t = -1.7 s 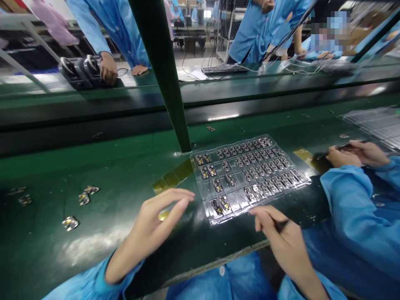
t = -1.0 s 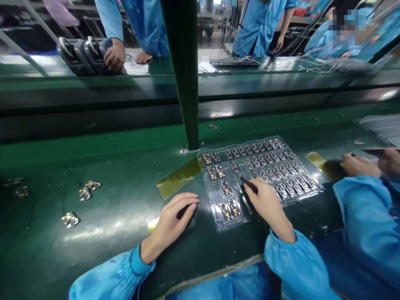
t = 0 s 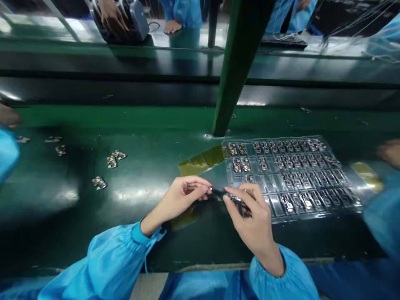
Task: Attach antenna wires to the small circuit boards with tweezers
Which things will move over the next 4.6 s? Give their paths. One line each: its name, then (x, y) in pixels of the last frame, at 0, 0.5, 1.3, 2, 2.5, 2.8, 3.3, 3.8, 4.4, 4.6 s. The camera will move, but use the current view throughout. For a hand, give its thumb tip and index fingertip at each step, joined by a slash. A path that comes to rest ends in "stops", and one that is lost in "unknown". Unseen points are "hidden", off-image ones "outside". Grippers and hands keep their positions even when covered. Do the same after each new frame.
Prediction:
black tweezers: (236, 201) (241, 204) (237, 205) (225, 202) (224, 203) (223, 204) (223, 199) (222, 200) (227, 199) (237, 196)
small circuit board: (216, 193) (204, 186) (206, 180) (207, 185) (211, 187) (212, 188) (211, 191) (200, 253) (198, 245) (195, 234)
short clear sheet of yellow tape strips: (189, 216) (189, 216) (189, 216) (189, 216) (189, 216) (189, 216) (189, 216) (189, 206) (189, 204) (194, 214)
left hand: (209, 187)/(211, 187) (205, 189)/(207, 184) (209, 181)/(208, 179) (209, 189)/(204, 185) (210, 190)/(208, 187) (210, 190)/(208, 187) (207, 192)/(206, 192) (195, 242)/(203, 252) (193, 236)/(200, 246) (191, 224)/(198, 233)
right hand: (231, 199)/(227, 190) (232, 199)/(227, 194) (227, 201)/(222, 204) (209, 206)/(209, 204) (209, 208)/(209, 207) (208, 209)/(208, 208) (208, 205)/(209, 204) (207, 205)/(209, 204) (211, 202)/(214, 202) (220, 197)/(224, 197)

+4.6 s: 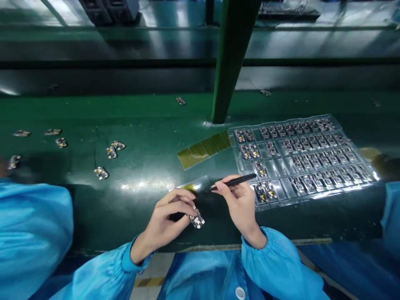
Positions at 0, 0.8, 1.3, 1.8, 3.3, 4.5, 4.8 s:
black tweezers: (235, 182) (291, 162) (262, 184) (238, 171) (236, 171) (230, 212) (246, 204)
small circuit board: (196, 218) (209, 179) (207, 177) (209, 181) (208, 181) (206, 184) (197, 180)
left hand: (191, 209)/(197, 217) (210, 182)/(210, 174) (208, 178)/(205, 172) (209, 182)/(210, 174) (209, 183)/(211, 174) (207, 181)/(204, 178) (206, 178)/(202, 173)
right hand: (218, 182)/(222, 183) (278, 156)/(282, 158) (237, 178)/(245, 179) (223, 170)/(229, 171) (220, 169)/(226, 170) (212, 192)/(211, 189) (224, 192)/(230, 190)

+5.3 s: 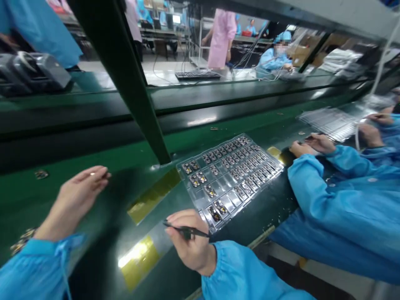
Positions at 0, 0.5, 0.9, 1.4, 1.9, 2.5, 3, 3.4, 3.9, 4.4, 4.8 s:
black tweezers: (188, 230) (237, 216) (254, 187) (248, 185) (267, 184) (201, 212) (180, 232) (180, 234) (180, 232) (179, 230) (182, 239)
small circuit board: (95, 174) outside stops
small circuit board: (246, 188) (246, 188) (246, 188) (246, 189) (255, 183) (147, 220) (149, 216) (152, 218) (154, 218) (155, 219) (157, 220)
left hand: (111, 170)/(109, 170) (132, 185)/(129, 182) (175, 221)/(176, 220) (176, 220)/(176, 218) (175, 221)/(175, 219) (147, 219)/(151, 225) (150, 212)/(154, 216) (152, 214)/(158, 218) (155, 215)/(159, 219) (157, 216)/(159, 222) (158, 218)/(160, 224)
right hand: (170, 231)/(171, 227) (228, 212)/(221, 216) (250, 188)/(251, 186) (248, 190)/(243, 183) (254, 188)/(255, 182) (187, 219)/(184, 213) (165, 245)/(169, 240) (167, 247)/(168, 243) (167, 247)/(169, 245) (166, 243)/(169, 240) (166, 256)/(169, 252)

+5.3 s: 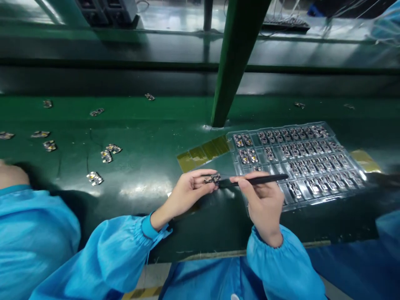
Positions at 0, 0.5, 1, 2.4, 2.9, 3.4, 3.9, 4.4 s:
black tweezers: (258, 180) (248, 176) (247, 175) (246, 188) (255, 189) (257, 193) (265, 193) (287, 165)
small circuit board: (212, 179) (229, 182) (228, 182) (226, 176) (216, 176) (169, 118) (138, 80) (138, 80)
left hand: (219, 187)/(218, 173) (219, 193)/(221, 181) (220, 194)/(222, 182) (218, 188)/(218, 183) (216, 185)/(210, 180) (170, 113)/(167, 114) (178, 127)/(174, 118) (199, 156)/(198, 154)
right hand: (239, 179)/(245, 179) (233, 176)/(237, 175) (231, 176)/(236, 175) (227, 186)/(227, 183) (244, 186)/(248, 182) (241, 188)/(240, 186) (254, 190)/(246, 188) (283, 162)/(280, 161)

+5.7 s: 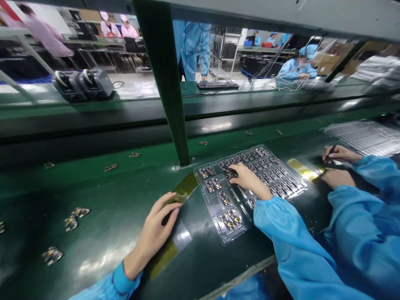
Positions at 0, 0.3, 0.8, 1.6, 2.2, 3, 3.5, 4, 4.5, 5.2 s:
black tweezers: (233, 172) (232, 175) (233, 173) (224, 209) (197, 225) (193, 233) (182, 216) stops
small circuit board: (229, 176) (228, 176) (229, 175) (208, 195) (176, 226) (167, 216) (144, 207) (152, 213) (151, 214) (130, 255)
left hand: (175, 210)/(180, 206) (181, 218)/(187, 212) (180, 219)/(185, 212) (182, 221)/(189, 214) (179, 225)/(180, 222) (173, 216)/(176, 211) (151, 204)/(150, 202) (162, 211)/(163, 205) (162, 209)/(163, 204) (143, 238)/(147, 232)
right hand: (232, 180)/(228, 168) (232, 181)/(227, 172) (232, 181)/(228, 172) (218, 206)/(210, 212) (193, 227)/(183, 221) (179, 245)/(180, 241) (169, 227)/(172, 224) (170, 228)/(173, 224) stops

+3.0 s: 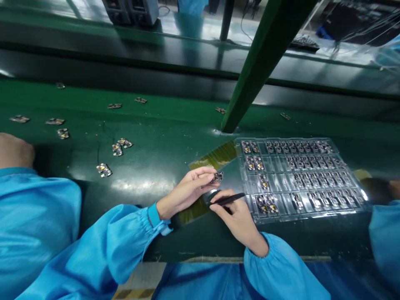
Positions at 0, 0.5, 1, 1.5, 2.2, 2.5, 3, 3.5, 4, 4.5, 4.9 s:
black tweezers: (227, 200) (220, 181) (219, 182) (218, 183) (219, 183) (236, 182) (245, 189) (225, 191) (225, 192) (224, 189) (228, 189)
small circuit board: (217, 177) (195, 158) (204, 167) (204, 167) (187, 196) (197, 193) (193, 201) (195, 196) (197, 198) stops
left hand: (215, 178)/(215, 174) (195, 157)/(192, 155) (203, 168)/(203, 162) (203, 167)/(204, 162) (186, 187)/(187, 183) (195, 193)/(195, 186) (193, 197)/(199, 189) (192, 195)/(199, 184) stops
right hand: (211, 204)/(212, 201) (206, 185)/(208, 184) (205, 187)/(207, 184) (205, 187)/(208, 185) (206, 188)/(208, 187) (220, 181)/(224, 181) (223, 190)/(228, 187) (209, 195)/(212, 194) (208, 195)/(211, 193) (207, 192)/(211, 192) (211, 191)/(216, 190)

